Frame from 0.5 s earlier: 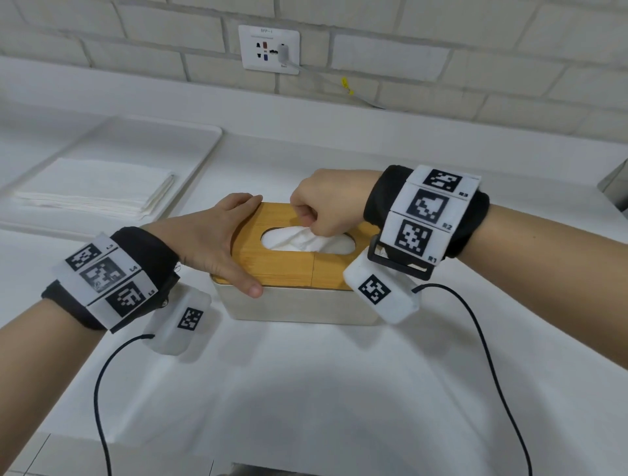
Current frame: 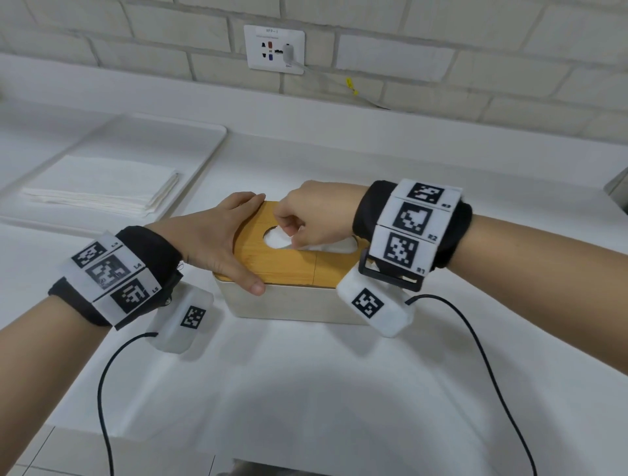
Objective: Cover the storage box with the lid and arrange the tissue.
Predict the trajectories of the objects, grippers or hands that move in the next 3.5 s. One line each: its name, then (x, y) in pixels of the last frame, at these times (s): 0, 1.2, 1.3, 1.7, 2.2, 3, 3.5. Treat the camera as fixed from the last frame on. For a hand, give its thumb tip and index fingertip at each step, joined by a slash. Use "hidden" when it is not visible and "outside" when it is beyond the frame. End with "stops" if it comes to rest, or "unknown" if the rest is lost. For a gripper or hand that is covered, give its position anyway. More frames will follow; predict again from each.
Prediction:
white tissue: (299, 241) (293, 232) (295, 230) (301, 227) (302, 221) (304, 225) (312, 221)
left hand: (262, 298)/(273, 195) (263, 296)/(284, 207) (262, 302)/(282, 205) (262, 300)/(284, 206) (263, 300)/(282, 204) (278, 286)/(267, 193) (287, 286)/(268, 190)
right hand: (289, 237)/(294, 234) (284, 227)/(293, 225) (306, 237)/(321, 232) (304, 201)/(317, 210) (317, 184)/(328, 196) (272, 206)/(258, 181) (301, 204)/(298, 195)

